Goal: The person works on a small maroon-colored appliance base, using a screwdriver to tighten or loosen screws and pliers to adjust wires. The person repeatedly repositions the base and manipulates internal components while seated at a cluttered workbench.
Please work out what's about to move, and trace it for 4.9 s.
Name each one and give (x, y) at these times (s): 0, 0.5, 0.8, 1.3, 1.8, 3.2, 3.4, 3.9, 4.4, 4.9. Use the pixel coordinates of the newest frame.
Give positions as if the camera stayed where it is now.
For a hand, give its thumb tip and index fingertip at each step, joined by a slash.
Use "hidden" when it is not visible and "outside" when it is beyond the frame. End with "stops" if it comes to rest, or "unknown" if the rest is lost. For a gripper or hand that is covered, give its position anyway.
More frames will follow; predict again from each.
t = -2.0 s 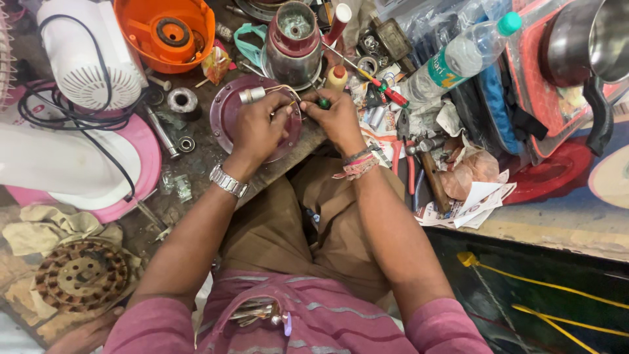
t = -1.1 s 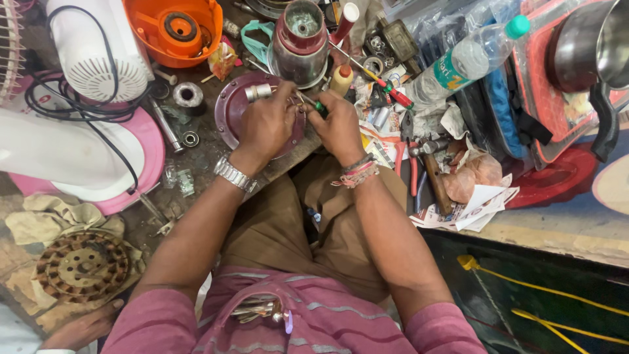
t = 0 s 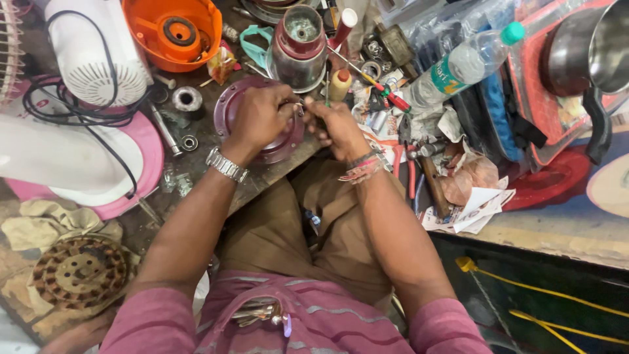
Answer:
small green-handled screwdriver: hidden (316, 127) (315, 126) (312, 125) (315, 129) (381, 108) stops
red-handled pliers: (405, 150) (405, 150) (405, 150) (405, 150) (405, 150) hidden hidden hidden (394, 158) (350, 132)
right hand: (308, 103)/(308, 120) (316, 115)/(310, 100) (308, 116)/(310, 109) (308, 115)/(311, 107) (312, 120)/(315, 110) (387, 117)/(390, 103) (407, 141)/(415, 139) (405, 178)/(412, 174) (394, 199)/(396, 183) (376, 159)/(364, 133)

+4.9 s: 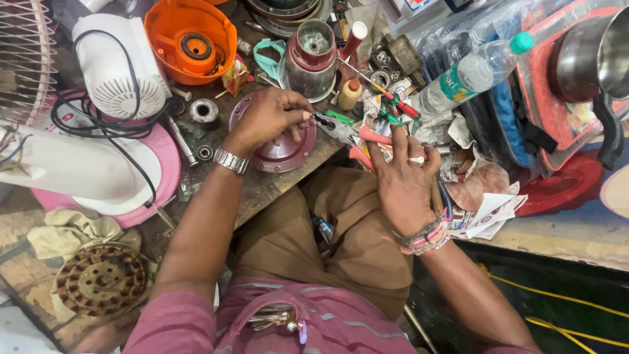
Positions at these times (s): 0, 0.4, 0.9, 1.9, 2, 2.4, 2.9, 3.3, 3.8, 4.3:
red-handled pliers: (360, 139) (348, 159) (352, 137) (318, 130) (318, 130) (316, 129) (426, 135) (411, 153) (408, 160) (408, 160)
left hand: (304, 117)/(310, 114) (308, 118)/(313, 116) (304, 115)/(308, 113) (305, 100)/(307, 98) (305, 99)/(307, 96) (304, 100)/(308, 97) (288, 112)/(284, 77) (285, 140)/(268, 99) (283, 136)/(270, 97) (289, 124)/(275, 95)
right hand: (385, 164)/(373, 139) (374, 184)/(351, 164) (384, 167)/(368, 140) (319, 171)/(313, 151) (320, 172)/(313, 150) (313, 152)/(312, 155) (413, 163)/(427, 151) (411, 169)/(420, 154) (311, 122)/(311, 114) (308, 139)/(304, 132)

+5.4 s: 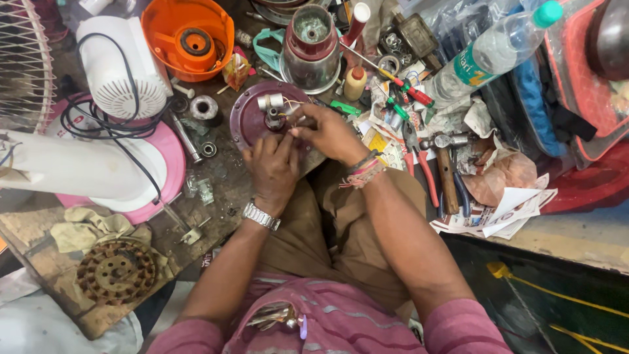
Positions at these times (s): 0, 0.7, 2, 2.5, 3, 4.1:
small green-handled screwdriver: (393, 104) (393, 104) (393, 104) (393, 104) (393, 104) (310, 130)
left hand: (295, 145)/(293, 132) (276, 141)/(259, 100) (274, 134)/(263, 86) (275, 134)/(263, 90) (277, 134)/(272, 96) (282, 117)/(263, 93)
right hand: (295, 134)/(293, 123) (296, 127)/(297, 120) (288, 125)/(292, 116) (291, 125)/(291, 115) (340, 121)/(339, 97) (313, 136)/(318, 129)

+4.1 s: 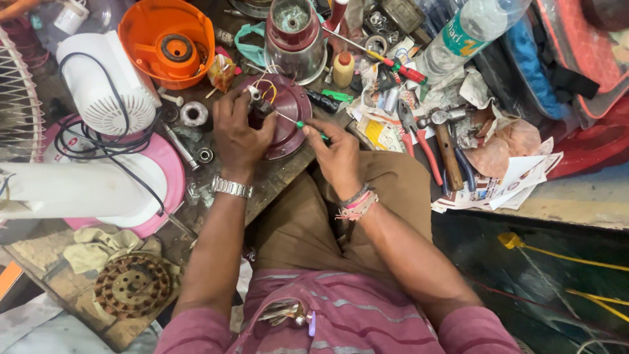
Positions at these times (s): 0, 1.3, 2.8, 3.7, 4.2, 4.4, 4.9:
small green-handled screwdriver: (302, 125) (303, 123) (301, 125) (295, 124) (295, 125) (292, 125) (310, 101)
right hand: (305, 131)/(310, 123) (301, 124)/(302, 113) (300, 129)/(301, 118) (301, 121)/(306, 105) (293, 131)/(299, 106) (290, 130)/(296, 117) (305, 110)/(297, 95)

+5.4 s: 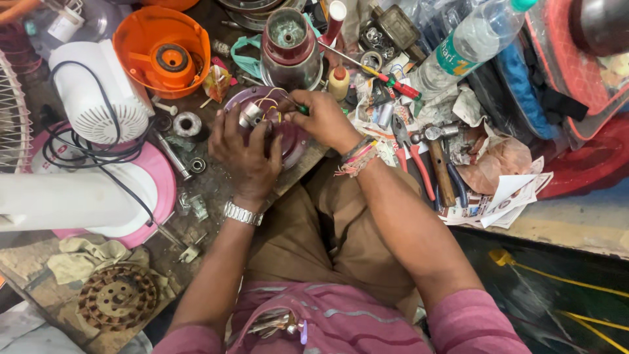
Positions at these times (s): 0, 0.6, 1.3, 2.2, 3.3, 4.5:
small green-handled screwdriver: (302, 108) (295, 115) (292, 112) (289, 116) stops
left hand: (277, 137)/(265, 121) (278, 125)/(270, 127) (266, 143)/(245, 104) (262, 140)/(245, 98) (261, 140)/(242, 95) (264, 142)/(278, 106)
right hand: (290, 117)/(282, 108) (284, 123)/(281, 112) (281, 123)/(275, 114) (279, 126)/(274, 116) (278, 124)/(276, 115) (275, 125)/(290, 97)

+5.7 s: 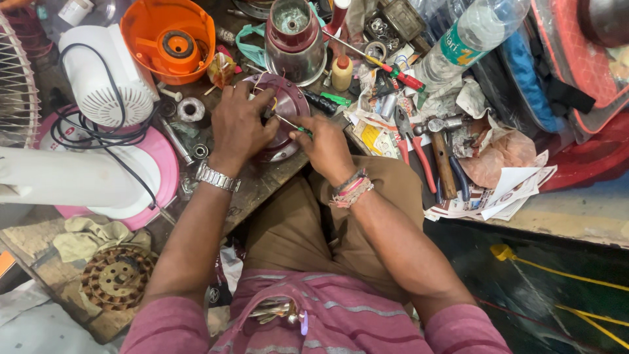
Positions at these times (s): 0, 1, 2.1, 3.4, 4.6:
small green-handled screwdriver: (302, 130) (295, 119) (291, 102) (296, 127) (294, 124)
right hand: (293, 135)/(292, 118) (302, 128)/(301, 120) (275, 109)/(277, 115) (293, 129)/(296, 121) (292, 126)/(299, 120)

